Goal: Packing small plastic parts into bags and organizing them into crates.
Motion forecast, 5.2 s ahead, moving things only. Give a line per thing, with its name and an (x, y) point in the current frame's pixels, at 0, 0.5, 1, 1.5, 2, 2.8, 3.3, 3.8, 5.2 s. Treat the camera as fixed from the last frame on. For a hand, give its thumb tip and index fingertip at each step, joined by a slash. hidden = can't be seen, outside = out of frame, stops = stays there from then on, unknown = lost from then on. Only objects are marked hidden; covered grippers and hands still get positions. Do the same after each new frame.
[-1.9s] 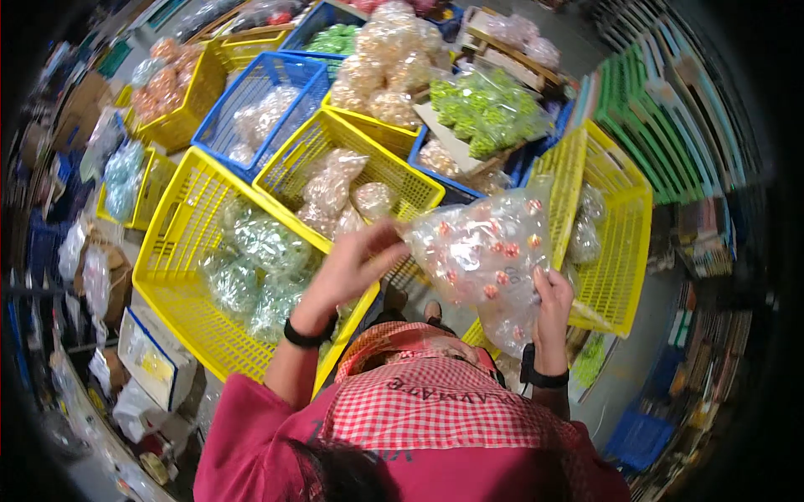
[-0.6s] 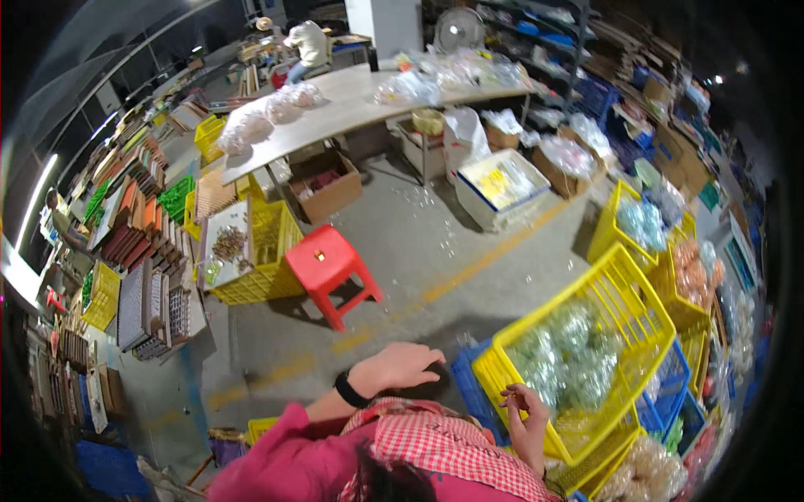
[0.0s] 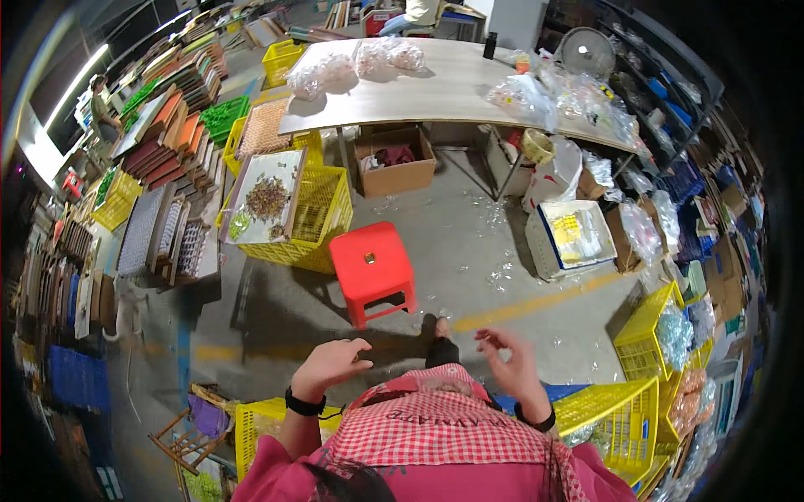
pair of clear bags of red-and-clear parts: (320, 75) (320, 75) (320, 75) (320, 75) (321, 73) (333, 99) (338, 109) stops
left hand: (368, 362)/(364, 345) (373, 288)/(358, 278) (387, 246)/(372, 240) (361, 203)/(350, 198) (319, 83)/(316, 69) (332, 75)/(327, 67) (344, 83)/(334, 81) stops
right hand: (487, 346)/(483, 332) (502, 203)/(495, 195) (512, 193)/(506, 188) (500, 184)/(495, 180) (473, 146)/(470, 143) (404, 64)/(402, 65) (404, 52)/(404, 44) (407, 62)/(400, 58) (388, 57)/(398, 49)

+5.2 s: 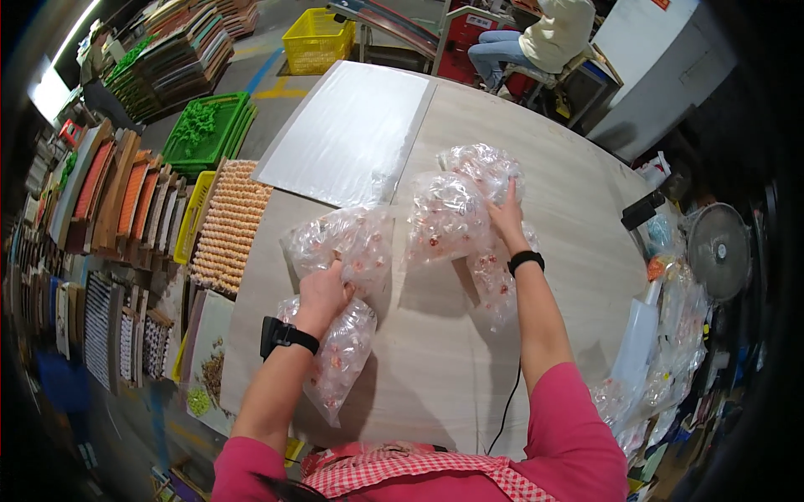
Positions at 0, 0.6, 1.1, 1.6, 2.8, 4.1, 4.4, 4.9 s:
pair of clear bags of red-and-clear parts: (339, 295) (363, 298) (360, 312) hidden outside hidden hidden hidden
bunch of three clear bags of red-and-clear parts: (475, 220) (464, 215) (462, 288) (442, 449) outside hidden outside hidden
left hand: (348, 285)/(335, 268) (339, 282)/(323, 269) (340, 276)/(322, 270) (431, 352)/(417, 333) outside unknown
right hand: (484, 198)/(510, 178) (475, 201)/(475, 200) (465, 293)/(465, 292) (452, 458)/(453, 457) outside unknown

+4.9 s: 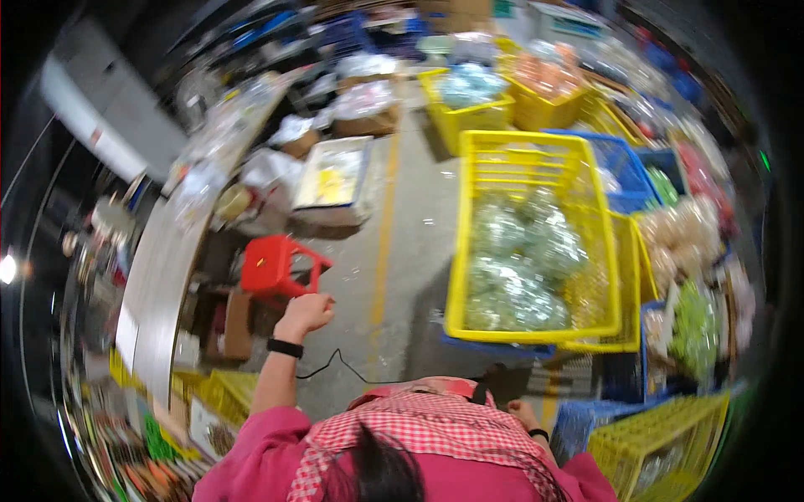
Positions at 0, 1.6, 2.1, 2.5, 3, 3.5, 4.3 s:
clear bag of parts with yellow sticker: (199, 208) (199, 208) (199, 210) (208, 235) (298, 251) (489, 246) outside
left hand: (335, 312)/(333, 301) (183, 226)/(171, 212) (199, 211)/(193, 202) (207, 222)/(206, 218) (287, 237)/(294, 219) (474, 217)/(480, 195) (522, 308)/(544, 294)
right hand: (512, 408)/(508, 406) (359, 334)/(363, 329) (293, 377)/(300, 376) (298, 380)/(306, 376) (326, 416)/(330, 414) (377, 457)/(381, 454) outside

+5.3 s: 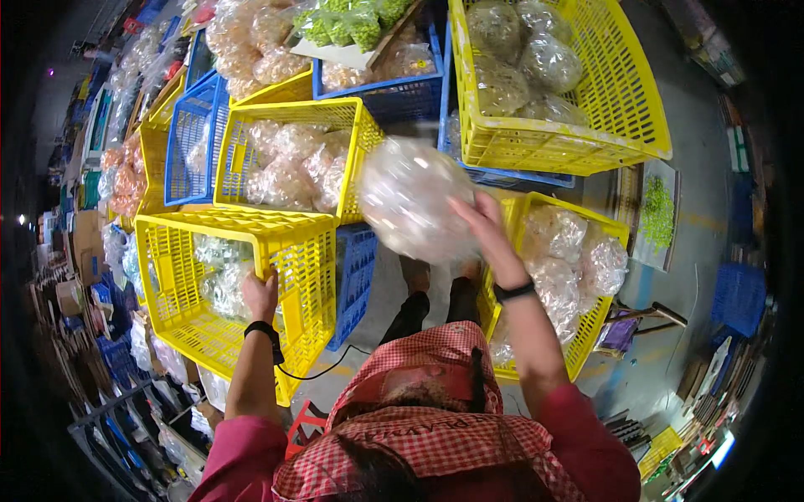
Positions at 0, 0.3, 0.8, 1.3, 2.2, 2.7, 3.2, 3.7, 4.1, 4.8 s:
clear bag of pale pink parts: (415, 198) (350, 141) (350, 141) hidden hidden hidden hidden hidden hidden hidden
clear bag of pale pink parts: (550, 284) (550, 284) (545, 274) (300, 167) (300, 167) hidden hidden hidden hidden hidden
clear bag of pale pink parts: (557, 233) (557, 233) (557, 233) (557, 233) (481, 212) (309, 185) hidden hidden hidden hidden
clear bag of pale pink parts: hidden hidden hidden hidden hidden (546, 261) (534, 272) (386, 147) hidden hidden
clear bag of pale pink parts: hidden hidden hidden hidden hidden hidden hidden hidden (551, 303) (419, 248)
left hand: (273, 268)/(264, 274) (253, 275)/(250, 270) (254, 276)/(252, 271) (257, 281)/(254, 276) (261, 283)/(259, 278) (247, 277)/(246, 272) (243, 279)/(240, 273) (244, 280)/(240, 273) (232, 275)/(230, 271) (249, 277)/(245, 273)
right hand: (453, 208)/(454, 197) (507, 246)/(543, 239) (548, 284)/(555, 272) (391, 212)/(411, 179) (488, 226)/(506, 205) (522, 259)/(552, 249) (533, 283)/(539, 273) (406, 215)/(423, 176) (534, 302)/(574, 304) (452, 261)/(457, 251)

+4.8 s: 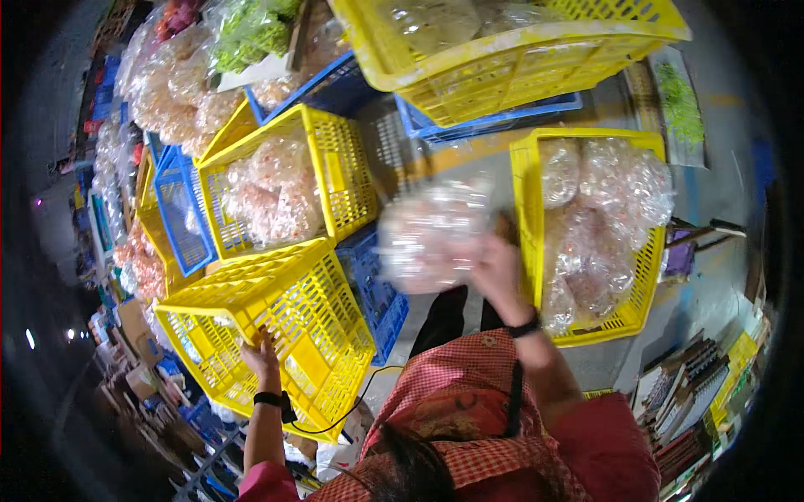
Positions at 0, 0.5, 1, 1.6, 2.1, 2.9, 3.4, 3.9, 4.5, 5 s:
clear bag of parts with yellow sticker: (647, 191) (647, 191) (645, 203) (273, 161) hidden hidden hidden hidden hidden hidden
clear bag of pale pink parts: (435, 235) (285, 170) hidden hidden hidden hidden hidden hidden hidden hidden
clear bag of pale pink parts: hidden (559, 307) (559, 307) (559, 307) (556, 298) (384, 255) hidden hidden hidden hidden
clear bag of pale pink parts: hidden hidden hidden hidden hidden (570, 256) (570, 256) (573, 265) (220, 186) hidden
left hand: (262, 331)/(258, 326) (248, 335)/(246, 330) (252, 340)/(250, 337) (266, 331)/(260, 330) (249, 330)/(247, 322) (263, 331)/(260, 327) (248, 334)/(247, 327) (254, 341)/(250, 335) (270, 338)/(264, 329) (243, 340)/(241, 333)
right hand: (462, 259)/(465, 243) (609, 212)/(645, 205) (645, 233)/(652, 218) (364, 239)/(383, 188) (547, 308)/(579, 295) (415, 290)/(429, 258) (558, 257)/(592, 247) (581, 277)/(603, 264) (311, 248)/(326, 187) (562, 195)/(590, 178)

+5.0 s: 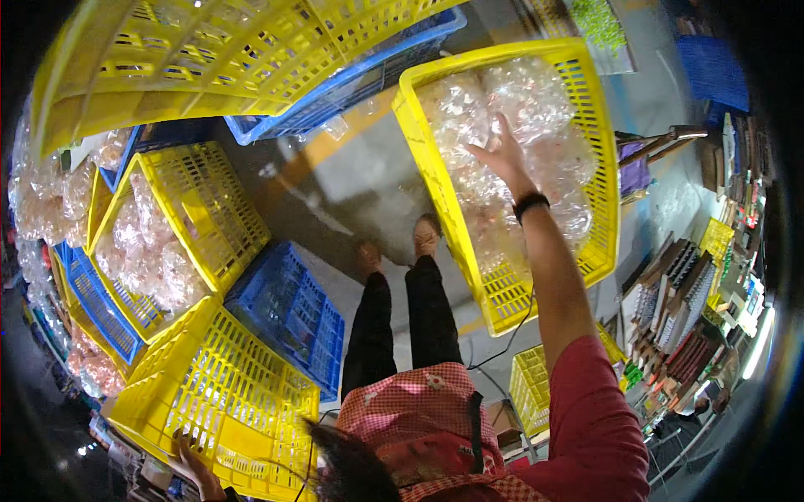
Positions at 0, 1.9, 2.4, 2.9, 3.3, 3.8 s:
clear bag of pale pink parts: (528, 98) (526, 113) (132, 308) hidden hidden hidden
clear bag of pale pink parts: hidden hidden hidden (567, 217) (558, 220) (227, 273)
left hand: (180, 432)/(178, 424) (189, 443)/(181, 437) (205, 427)/(198, 422) (204, 382)/(200, 374) (184, 396)/(182, 388) (198, 435)/(192, 432)
right hand: (478, 148)/(511, 116) (576, 135)/(557, 122) (193, 355)/(179, 274) (538, 219)/(581, 203) (570, 214)/(581, 201) (294, 305)/(288, 263)

